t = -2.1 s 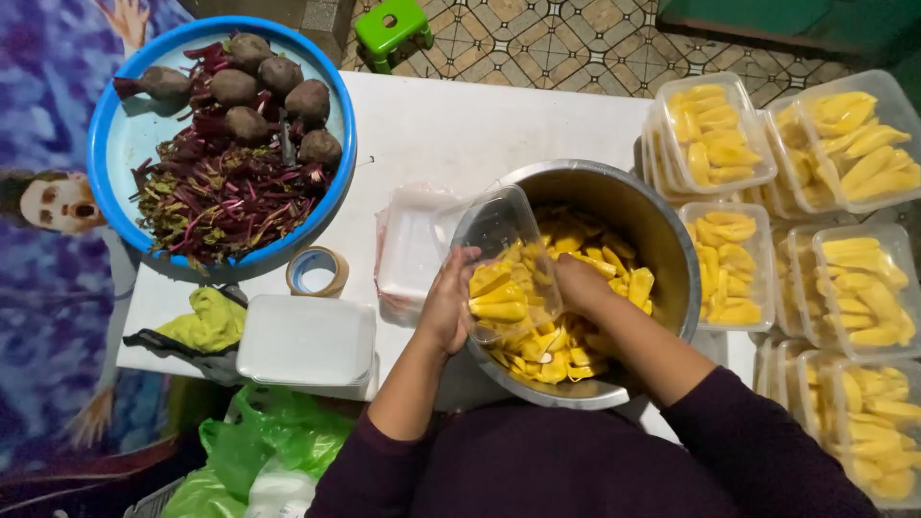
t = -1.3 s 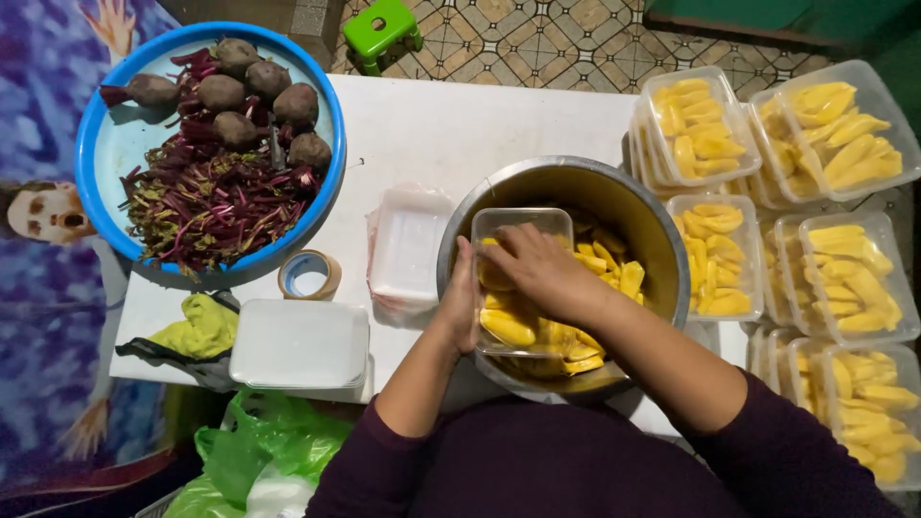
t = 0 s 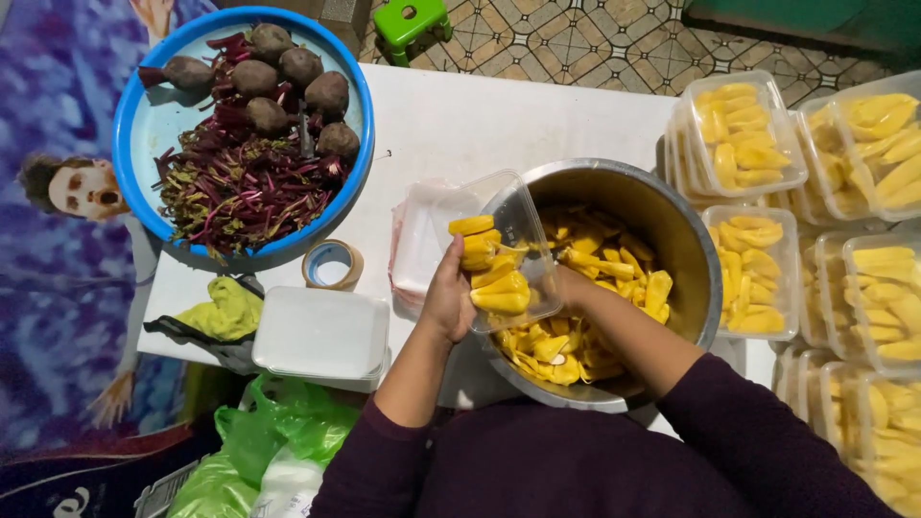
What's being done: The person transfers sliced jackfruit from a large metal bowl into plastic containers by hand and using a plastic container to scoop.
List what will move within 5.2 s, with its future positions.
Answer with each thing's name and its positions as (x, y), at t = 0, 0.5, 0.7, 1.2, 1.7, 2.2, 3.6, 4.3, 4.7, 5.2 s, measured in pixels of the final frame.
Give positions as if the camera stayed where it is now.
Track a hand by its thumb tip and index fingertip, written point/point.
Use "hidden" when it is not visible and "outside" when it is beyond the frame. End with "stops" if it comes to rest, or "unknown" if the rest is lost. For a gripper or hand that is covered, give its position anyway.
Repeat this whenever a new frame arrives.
clear plastic container: (504, 253) (529, 265) (553, 288) (564, 304) (555, 286) (524, 267) (526, 267) (513, 258) (521, 262) (536, 269)
yellow jackfruit piece: hidden (633, 218) (571, 231) (581, 237) (593, 244) (541, 230) (544, 229) (521, 216) (527, 223) (520, 218)
left hand: (456, 235)/(491, 234) (489, 241)/(502, 237) (518, 254)/(534, 255) (514, 262)/(538, 262) (513, 251)/(546, 250) (459, 239)/(505, 228) (470, 257)/(511, 238) (446, 254)/(478, 242) (460, 246)/(486, 235) (495, 240)/(504, 232)
right hand: (536, 293)/(538, 263) (599, 242)/(601, 212) (551, 255)/(550, 210) (538, 269)/(530, 264) (573, 235)/(569, 221) (539, 302)/(536, 275) (571, 283)/(561, 270) (546, 303)/(555, 277) (582, 257)/(576, 250) (540, 249)/(537, 243)

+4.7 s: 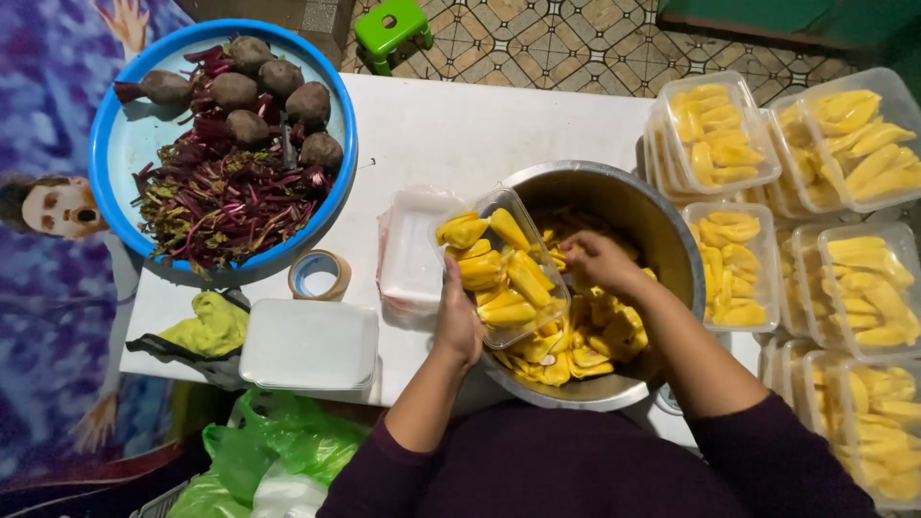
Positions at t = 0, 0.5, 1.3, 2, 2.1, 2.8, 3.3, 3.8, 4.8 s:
clear plastic container: (504, 268) (518, 273) (483, 257) (506, 263) (500, 266) (519, 269) (500, 270) (503, 269) (509, 274)
yellow jackfruit piece: (508, 229) (501, 224) (489, 215) (518, 222) (513, 223) (531, 232) (510, 226) (514, 226) (518, 239)
left hand: (442, 254)/(469, 242) (476, 247)/(486, 239) (443, 248)/(456, 234) (462, 254)/(482, 246) (456, 253)/(484, 242) (466, 259)/(486, 255) (439, 246)/(460, 242) (447, 249)/(466, 240) (269, 327)/(267, 327)
right hand: (564, 260)/(558, 252) (522, 254)/(519, 248) (568, 312)/(568, 302) (514, 302)/(511, 262) (503, 305)/(499, 243) (534, 279)/(553, 243) (585, 226)/(544, 223) (541, 268)/(531, 246) (542, 271)/(533, 258)

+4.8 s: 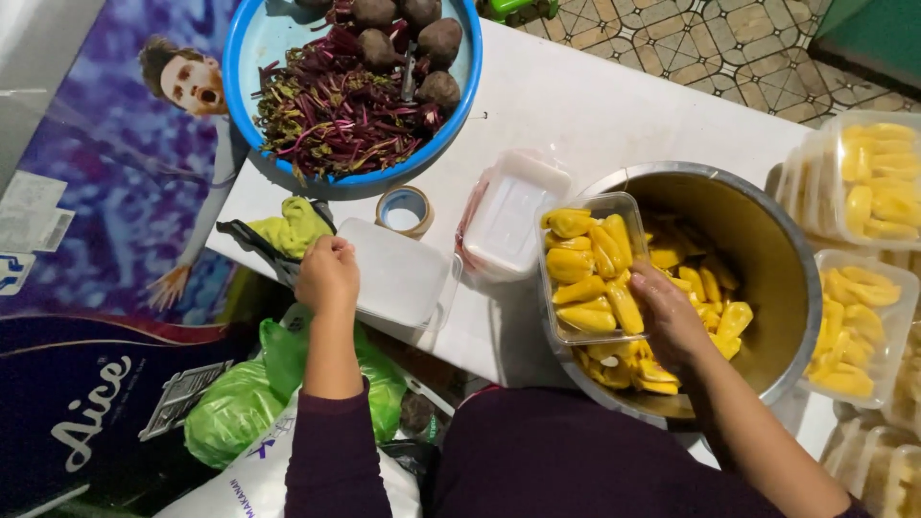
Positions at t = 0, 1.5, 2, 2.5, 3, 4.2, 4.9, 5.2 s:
clear plastic container: (596, 269) (543, 274) (540, 272) (540, 271) (542, 269) (549, 277) stops
clear plastic lid: (389, 272) (436, 354) (444, 363) (449, 364) (458, 363) (454, 370) (461, 368) (450, 360)
yellow jackfruit piece: (617, 236) (565, 240) (566, 239) (567, 239) (570, 236) (571, 243) stops
left hand: (348, 251)/(345, 250) (503, 268)/(506, 255) (506, 260)/(504, 255) (502, 259)/(500, 253) (509, 255)/(502, 250) (507, 256)/(506, 253) (509, 259)/(506, 258) (453, 238)/(467, 242)
right hand: (634, 276)/(624, 260) (611, 330)/(600, 314) (535, 324)/(552, 319) (522, 332)/(526, 317) (529, 309)/(528, 303) (605, 250)/(604, 214) (598, 245)/(599, 221) (586, 283)/(583, 256)

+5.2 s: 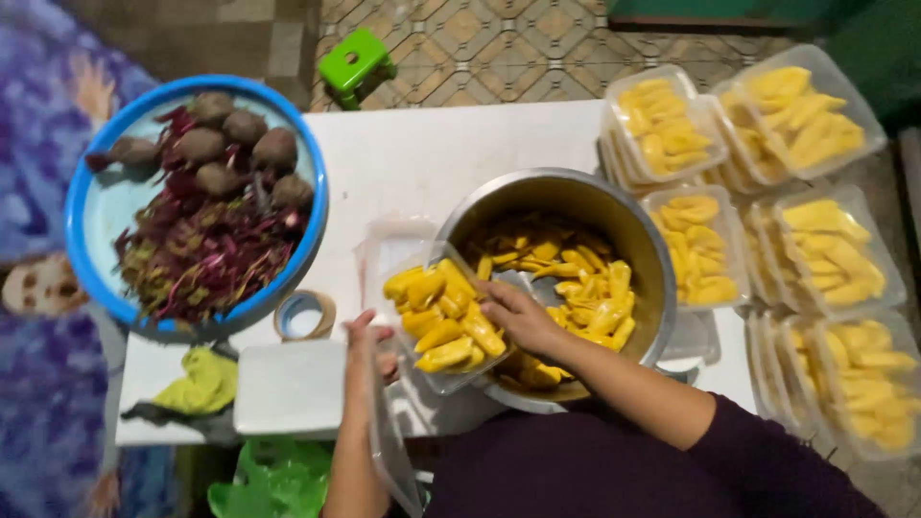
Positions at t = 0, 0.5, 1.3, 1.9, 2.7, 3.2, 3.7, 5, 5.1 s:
clear plastic container: (445, 318) (554, 350) outside outside outside outside outside outside outside
clear plastic lid: (390, 432) (545, 341) outside outside outside outside outside outside outside
left hand: (349, 318)/(370, 313) (523, 258)/(509, 260) outside/(908, 318) outside outside outside outside (890, 459)/outside (900, 465)/outside
right hand: (479, 304)/(469, 281) (596, 316)/(579, 295) outside outside outside (903, 445)/outside outside (918, 463)/outside (915, 462)/outside

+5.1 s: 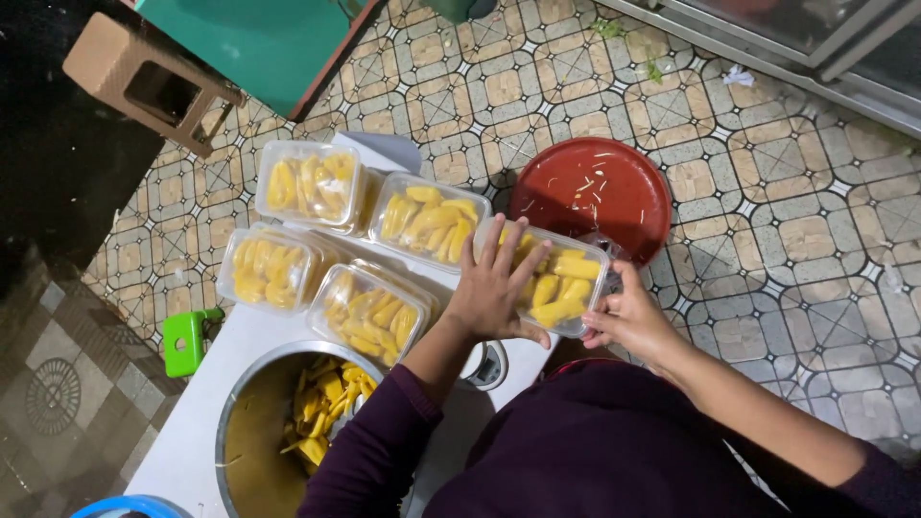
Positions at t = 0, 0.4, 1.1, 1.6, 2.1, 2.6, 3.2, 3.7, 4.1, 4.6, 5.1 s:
clear plastic container: (544, 279) (546, 271) (534, 270) (528, 278) (528, 283) (505, 281) (457, 345) stops
clear plastic lid: (544, 276) (546, 268) (534, 267) (527, 275) (527, 281) (503, 279) (457, 345) stops
clear plastic container: hidden hidden hidden hidden hidden hidden outside (267, 513) outside outside (284, 475)
left hand: (554, 349)/(549, 244) (553, 327)/(567, 243) (558, 323)/(543, 222) (532, 326)/(519, 221) (533, 303)/(512, 224) (326, 371)/(295, 361) outside outside outside outside (254, 509)/(274, 476)
right hand: (584, 315)/(607, 262) (598, 276)/(607, 259) (589, 268)/(589, 228) (547, 339)/(561, 244) (543, 334)/(555, 241) (522, 321)/(515, 241) (443, 329)/(427, 287) (367, 416)/(353, 403) (391, 494)/(345, 462) (377, 449)/(354, 429) (283, 442)/(274, 429)

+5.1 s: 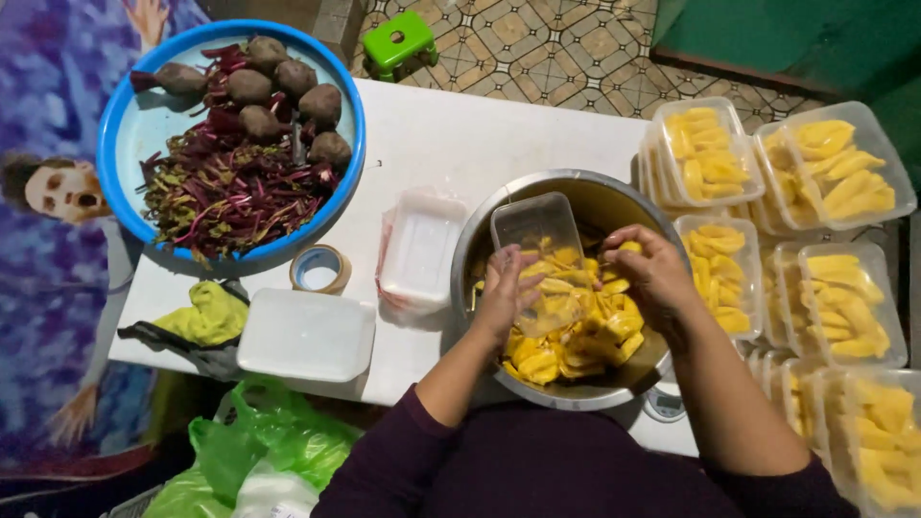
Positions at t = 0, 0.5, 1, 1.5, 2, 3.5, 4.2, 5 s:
clear plastic container: (544, 263) (539, 265) (512, 251) (515, 250) (522, 253) (535, 261) (529, 250) (521, 246)
left hand: (512, 252)/(515, 246) (500, 253)/(521, 252) (463, 239)/(490, 233) (464, 233)/(493, 231) (466, 238)/(495, 234) (482, 230)/(525, 237) (464, 230)/(509, 221) (459, 229)/(508, 219)
right hand: (603, 256)/(607, 239) (534, 310)/(522, 299) (542, 314)/(541, 302) (546, 332)/(542, 315) (529, 343)/(506, 305) (523, 259)/(528, 234) (564, 272)/(559, 260) (520, 348)/(533, 348)

